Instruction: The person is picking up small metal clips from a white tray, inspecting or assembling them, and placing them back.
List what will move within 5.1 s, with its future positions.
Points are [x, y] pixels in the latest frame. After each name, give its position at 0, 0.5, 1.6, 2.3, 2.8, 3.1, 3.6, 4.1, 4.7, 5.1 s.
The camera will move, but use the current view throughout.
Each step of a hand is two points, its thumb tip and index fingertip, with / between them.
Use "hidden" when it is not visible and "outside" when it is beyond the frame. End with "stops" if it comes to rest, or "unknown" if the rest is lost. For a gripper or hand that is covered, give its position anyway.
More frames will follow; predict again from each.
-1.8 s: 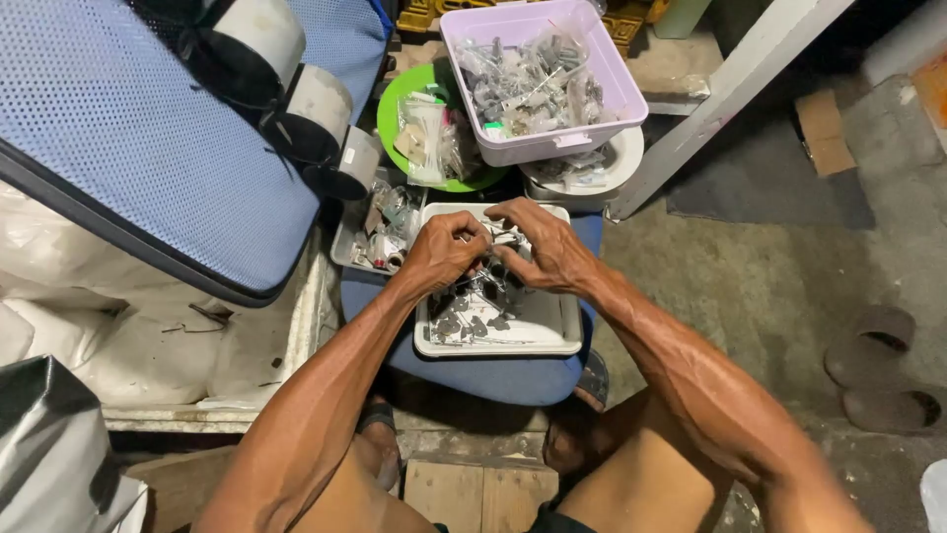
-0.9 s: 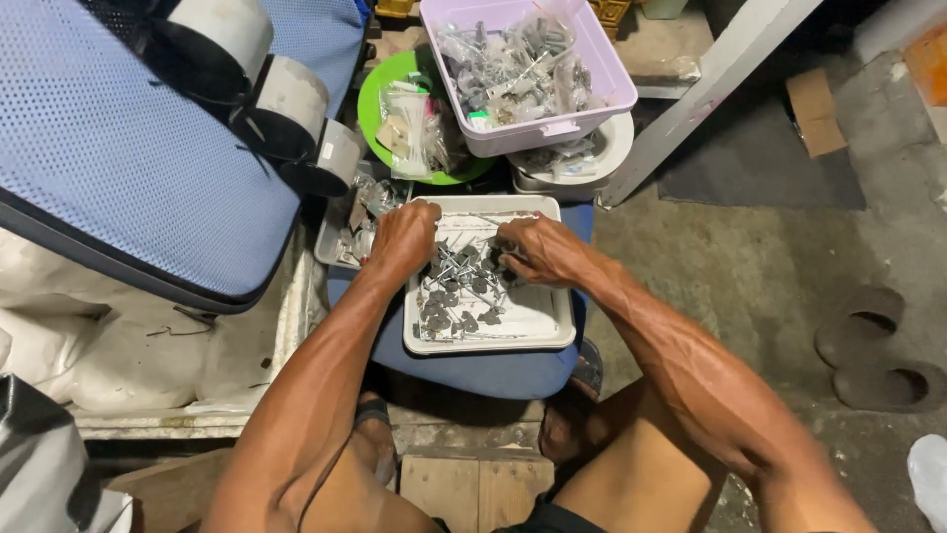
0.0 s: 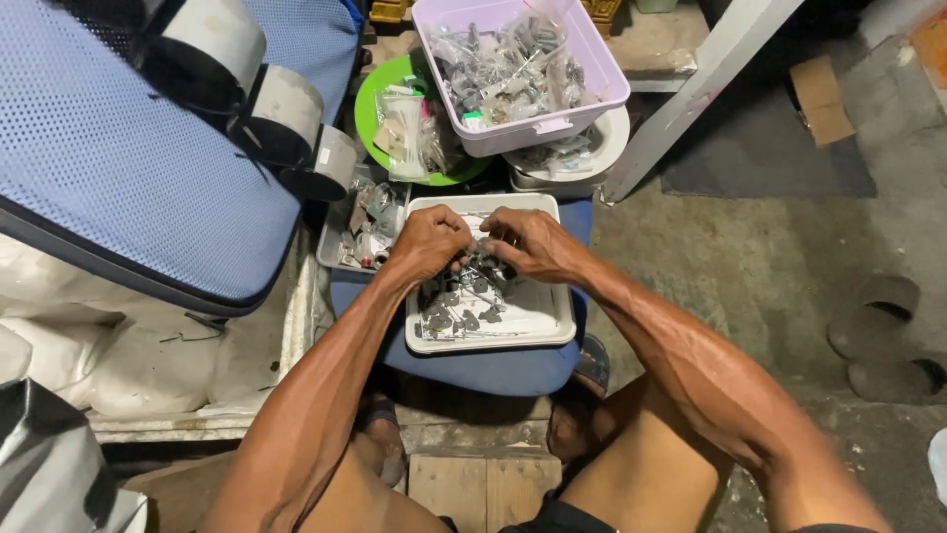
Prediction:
left hand: [469, 242]/[468, 236] [466, 233]/[469, 224] [433, 229]/[443, 223] [426, 235]/[436, 232] [443, 271]/[450, 267] [450, 284]/[448, 279] [452, 256]/[460, 249] [450, 244]/[456, 236] [456, 248]/[459, 244] [458, 242]/[463, 230]
right hand: [492, 248]/[487, 238] [498, 225]/[497, 209] [505, 262]/[503, 258] [479, 275]/[470, 261] [508, 254]/[515, 247] [505, 258]/[516, 253] [503, 250]/[505, 248] [507, 253]/[506, 251] [499, 253]/[499, 250] [493, 249]/[486, 247]

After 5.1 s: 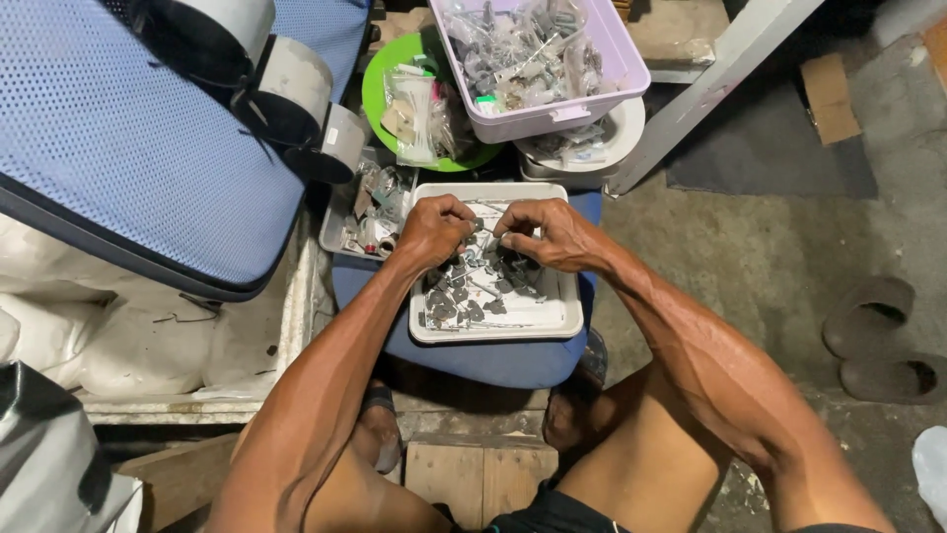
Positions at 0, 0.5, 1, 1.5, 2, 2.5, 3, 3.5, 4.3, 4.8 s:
small dark metal clip: hidden hidden hidden hidden [473, 254] [477, 253] [475, 251] [481, 247] [483, 210] [483, 210]
left hand: [468, 230]/[473, 218] [470, 237]/[478, 228] [482, 238]/[493, 231] [454, 294]/[452, 282] [456, 287]/[458, 278] [464, 258]/[466, 248] [461, 254]/[465, 244] [469, 254]/[474, 244] [444, 273]/[443, 274] [453, 279]/[453, 276]
right hand: [505, 239]/[498, 237] [501, 242]/[498, 239] [503, 241]/[503, 233] [506, 296]/[494, 285] [514, 270]/[508, 264] [503, 265]/[504, 265] [502, 263]/[504, 266] [499, 259]/[500, 254] [501, 272]/[498, 267] [491, 280]/[492, 268]

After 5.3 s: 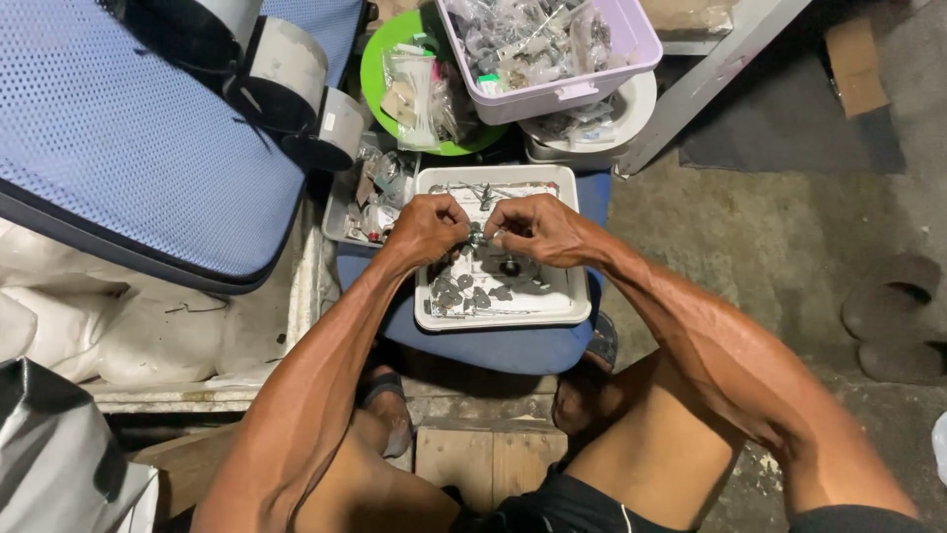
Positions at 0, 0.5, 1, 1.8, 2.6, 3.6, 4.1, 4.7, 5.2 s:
small dark metal clip: [476, 232] [480, 233] [490, 212] hidden hidden hidden hidden hidden hidden
small dark metal clip: hidden hidden hidden hidden hidden [505, 265] [514, 238] [507, 235] [511, 225]
left hand: [462, 231]/[464, 228] [470, 236]/[470, 229] [468, 230]/[469, 228] [467, 239]/[470, 236] [472, 239]/[477, 234] [494, 287]/[490, 280] [501, 246]/[503, 248] [496, 234]/[499, 228] [508, 227]/[510, 217]
right hand: [499, 240]/[490, 239] [496, 238]/[489, 231] [499, 218]/[498, 198] [534, 271]/[525, 259] [509, 255]/[509, 255] [543, 285]/[536, 282] [528, 244]/[528, 249] [523, 238]/[518, 236] [519, 218]/[519, 216]

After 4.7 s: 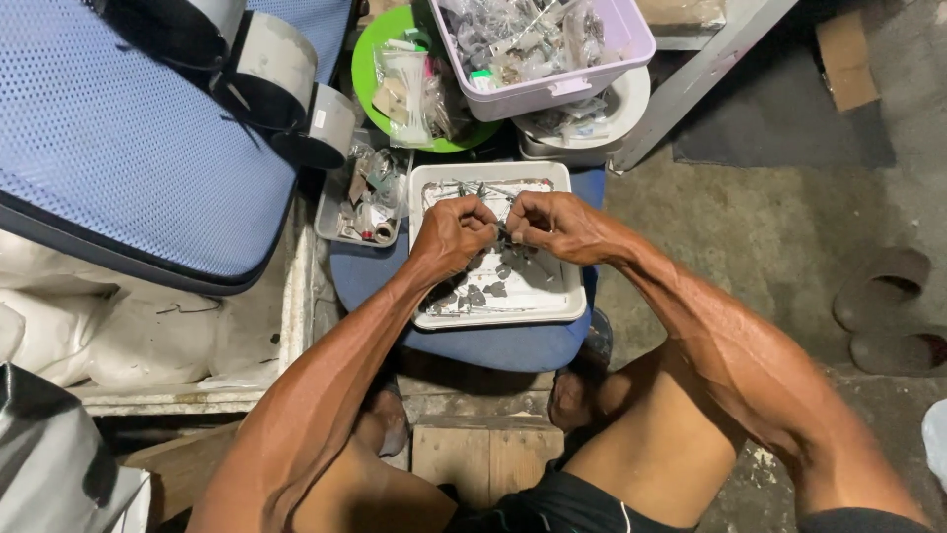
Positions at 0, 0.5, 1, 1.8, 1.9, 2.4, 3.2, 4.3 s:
small dark metal clip: hidden hidden hidden [540, 227] [533, 230] [518, 219] [518, 222] hidden
left hand: [491, 231]/[493, 225] [502, 224]/[505, 214] [490, 242]/[503, 240] [523, 219]/[520, 221] [517, 221]/[514, 221] [501, 221]/[504, 214] [503, 225]/[503, 220] [482, 226]/[489, 231]
right hand: [518, 235]/[513, 233] [514, 215]/[513, 212] [529, 254]/[515, 251] [575, 241]/[564, 238] [574, 241]/[561, 236] [539, 232]/[528, 223] [535, 229]/[526, 224] [519, 252]/[517, 244]

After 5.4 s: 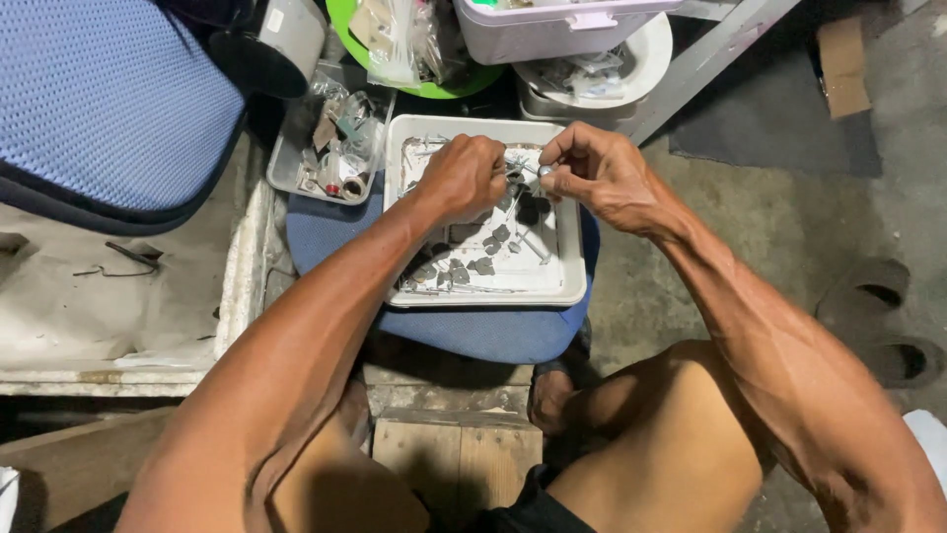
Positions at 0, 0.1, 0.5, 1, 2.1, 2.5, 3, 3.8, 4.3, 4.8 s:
left hand: [493, 185]/[488, 193] [495, 187]/[485, 196] [482, 192]/[491, 184] [501, 172]/[507, 177] [527, 170]/[525, 171] [461, 145]/[461, 134] [494, 191]/[499, 191] [501, 176]/[506, 175] stops
right hand: [541, 188]/[540, 166] [542, 188]/[542, 166] [541, 173]/[544, 151] [547, 184]/[538, 172] [531, 180]/[537, 148] [531, 187]/[525, 176] [556, 211]/[557, 208] [543, 187]/[538, 184] [532, 187]/[529, 184] [534, 186]/[532, 183]

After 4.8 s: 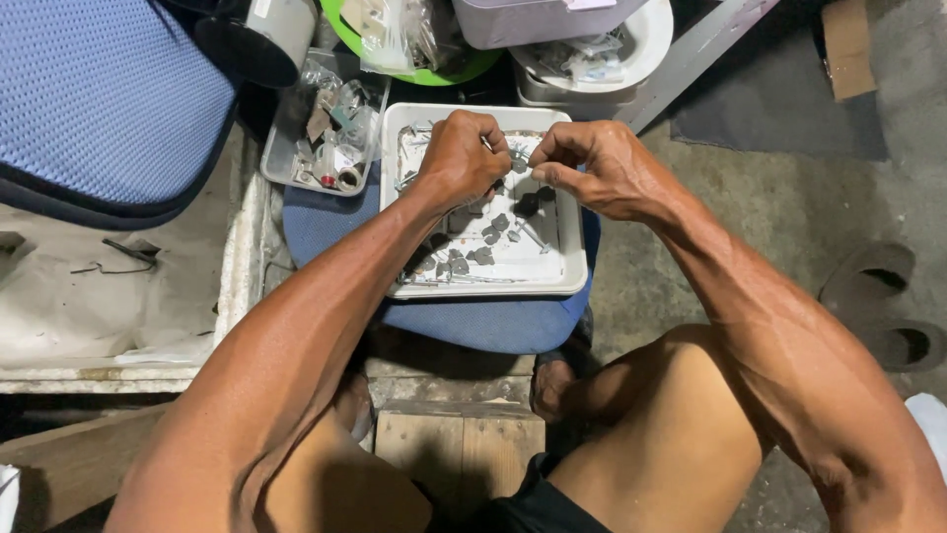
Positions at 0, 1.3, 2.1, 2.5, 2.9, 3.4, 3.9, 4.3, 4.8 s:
small dark metal clip: hidden hidden hidden [511, 185] [514, 167] [491, 159] [499, 156] [504, 157] [510, 159]
silver metal bolt: [533, 237] [533, 237] [533, 237] [533, 237] [533, 237] [532, 234] [542, 178] [527, 179] [522, 173]
left hand: [504, 163]/[508, 164] [513, 154]/[522, 150] [488, 185]/[481, 198] [496, 181]/[492, 190] [504, 173]/[509, 168] [480, 165]/[489, 154] [479, 166]/[489, 158] [486, 173]/[494, 158] [492, 162]/[503, 155]
right hand: [535, 172]/[533, 169] [526, 155]/[531, 149] [541, 206]/[524, 195] [527, 190]/[525, 191] [525, 169]/[515, 161] [563, 251]/[547, 248] [551, 188]/[536, 181] [533, 188]/[521, 181] [529, 186]/[517, 167]

